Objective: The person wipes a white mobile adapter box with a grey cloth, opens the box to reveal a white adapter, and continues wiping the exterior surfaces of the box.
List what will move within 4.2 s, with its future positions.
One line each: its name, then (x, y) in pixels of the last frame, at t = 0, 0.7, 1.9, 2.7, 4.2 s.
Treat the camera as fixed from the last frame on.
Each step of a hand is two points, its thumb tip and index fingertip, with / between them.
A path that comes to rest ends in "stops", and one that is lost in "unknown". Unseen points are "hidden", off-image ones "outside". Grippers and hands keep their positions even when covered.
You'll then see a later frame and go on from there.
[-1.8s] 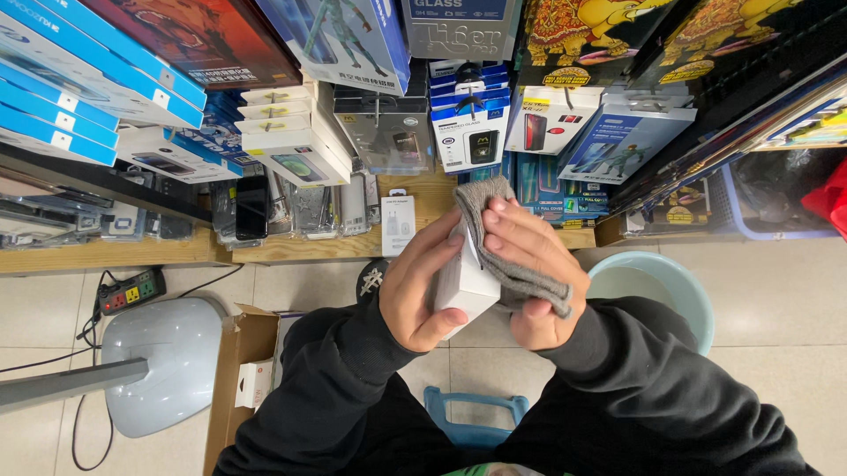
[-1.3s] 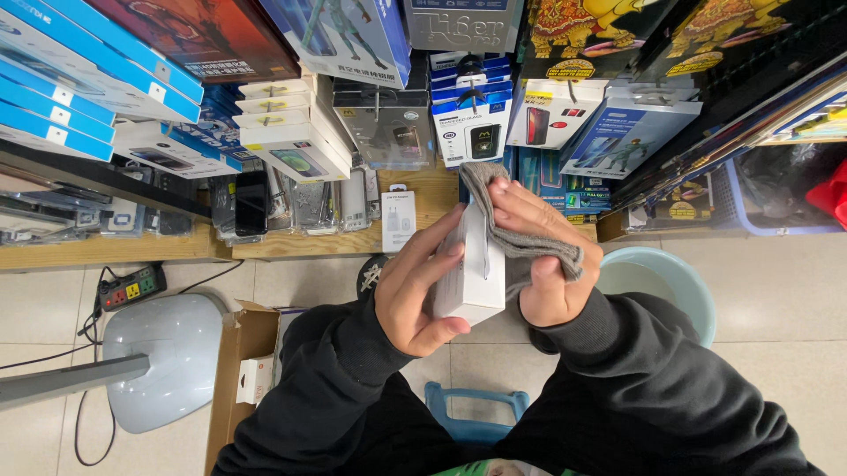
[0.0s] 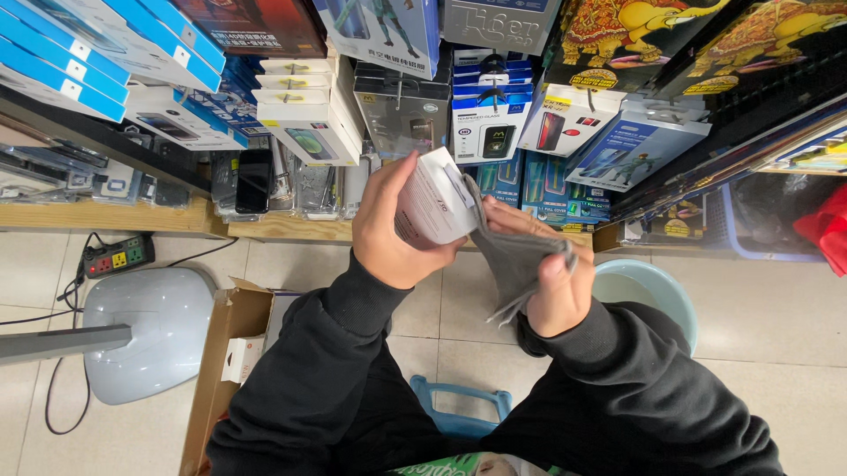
white adapter box: (434, 201) (466, 235) (433, 201) (444, 233) (425, 204)
grey cloth: (511, 255) (530, 225) (500, 240) (475, 230) (484, 259)
left hand: (458, 231)/(413, 154) (482, 279)/(461, 185) (456, 228)/(416, 156) (470, 235)/(441, 183) (449, 212)/(401, 180)
right hand: (556, 257)/(484, 223) (595, 212)/(516, 173) (544, 245)/(494, 192) (494, 279)/(464, 202) (514, 265)/(468, 221)

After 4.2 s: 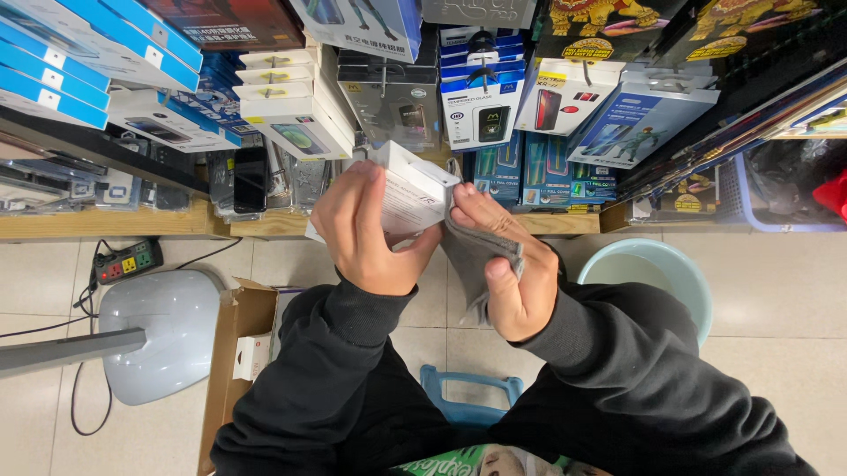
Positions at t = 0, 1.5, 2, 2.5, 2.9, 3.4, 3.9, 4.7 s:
white adapter box: (412, 196) (452, 222) (406, 183) (436, 218) (458, 245) (400, 190) (456, 236) (439, 202)
grey cloth: (474, 251) (506, 216) (496, 221) (475, 210) (477, 205) (496, 238) (481, 211) (515, 204)
left hand: (438, 202)/(383, 172) (459, 237)/(430, 175) (426, 203)/(375, 143) (456, 226)/(420, 169) (472, 252)/(449, 189) (432, 216)/(370, 148) (474, 240)/(443, 181) (463, 231)/(414, 164)
right hand: (504, 257)/(457, 211) (537, 211)/(483, 163) (547, 196)/(522, 196) (503, 244)/(457, 185) (499, 232)/(456, 178) (536, 236)/(462, 211) (514, 243)/(463, 188) (568, 200)/(503, 188)

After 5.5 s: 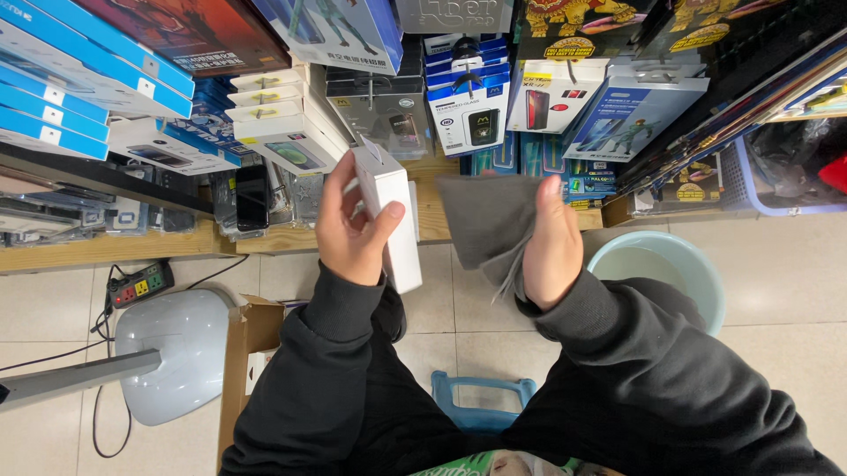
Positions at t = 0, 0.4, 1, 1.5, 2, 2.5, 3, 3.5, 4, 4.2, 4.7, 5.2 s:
white adapter box: (390, 216) (444, 270) (409, 212) (440, 273) (361, 196) (460, 275) (463, 286) (377, 217) (433, 279) (387, 210) (406, 261) (416, 248)
grey cloth: (488, 221) (452, 213) (421, 253) (452, 215) (407, 283) (469, 197) (466, 208) (401, 307) (451, 216) (408, 271) (415, 251) (489, 210)
left hand: (403, 208)/(351, 159) (419, 218)/(437, 175) (359, 194)/(404, 171) (408, 210)/(440, 200) (300, 183)/(357, 150) (438, 231)/(455, 185) (428, 227)/(438, 192) (328, 177)/(373, 171) (401, 202)/(420, 191) (368, 192)/(371, 181) (361, 205)/(377, 193) (382, 201)/(379, 194)
right hand: (559, 180)/(488, 179) (435, 271)/(440, 180) (406, 332)/(384, 261) (439, 282)/(424, 196) (403, 356)/(373, 302) (483, 223)/(464, 152) (481, 258)/(439, 189) (421, 395)/(377, 325) (449, 295)/(423, 210) (422, 359)/(384, 277) (439, 309)/(407, 239) (528, 197)/(491, 166)

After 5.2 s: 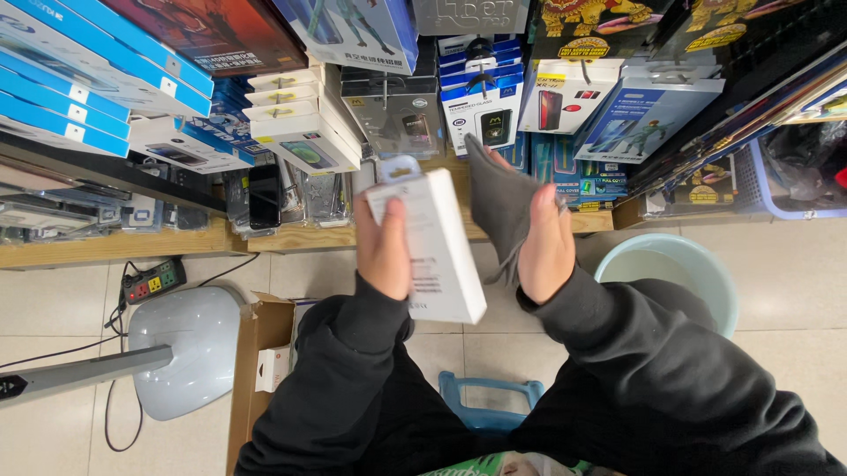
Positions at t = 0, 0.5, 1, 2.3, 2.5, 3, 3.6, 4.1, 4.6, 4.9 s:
white adapter box: (429, 247) (419, 244) (481, 263) (383, 223) (353, 207) (455, 264) (346, 203) (401, 187) (372, 186) (404, 230)
grey cloth: (503, 209) (450, 240) (496, 184) (437, 259) (431, 266) (483, 202) (439, 273) (493, 213) (465, 242) (490, 219)
left hand: (396, 200)/(392, 193) (382, 209)/(387, 212) (504, 267)/(457, 193) (342, 204)/(334, 167) (313, 194)/(317, 161) (429, 228)/(422, 184) (302, 184)/(319, 159) (397, 203)/(395, 171) (399, 214)/(377, 178) (428, 256)/(402, 208)
right hand: (543, 196)/(505, 166) (462, 281)/(436, 205) (526, 194)/(483, 152) (445, 299)/(435, 225) (442, 301)/(423, 235) (486, 233)/(484, 154) (454, 291)/(417, 247) (504, 210)/(482, 159) (461, 275)/(462, 202) (491, 253)/(483, 174)

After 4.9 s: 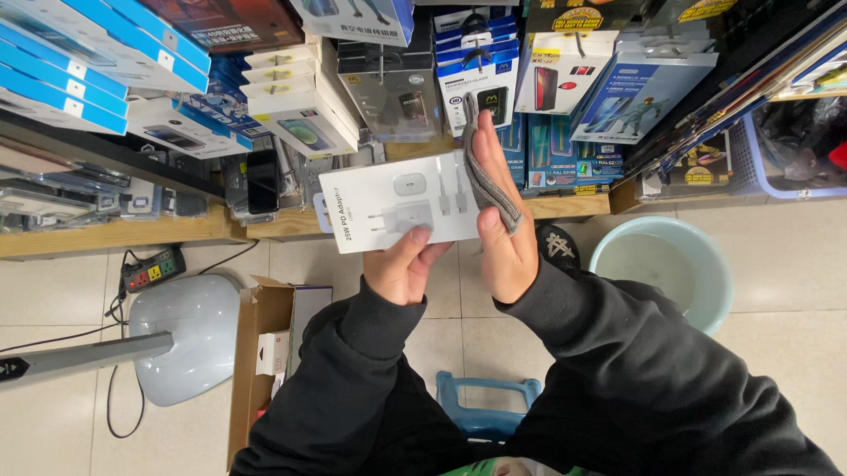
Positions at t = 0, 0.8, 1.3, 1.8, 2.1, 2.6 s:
white adapter box: (401, 201) (433, 174) (360, 154) (433, 189) (397, 177) (397, 172)
grey cloth: (484, 178) (517, 145) (462, 224) (503, 169) (466, 215) (482, 201)
left hand: (424, 225)/(399, 180) (468, 199)/(408, 152) (393, 176)/(352, 141) (454, 216)/(409, 169) (437, 193)/(377, 151) (415, 204)/(388, 156)
right hand: (485, 211)/(478, 135) (534, 152)/(527, 86) (512, 182)/(467, 169) (533, 146)/(513, 104) (466, 178)/(459, 160) (470, 213)/(461, 169)

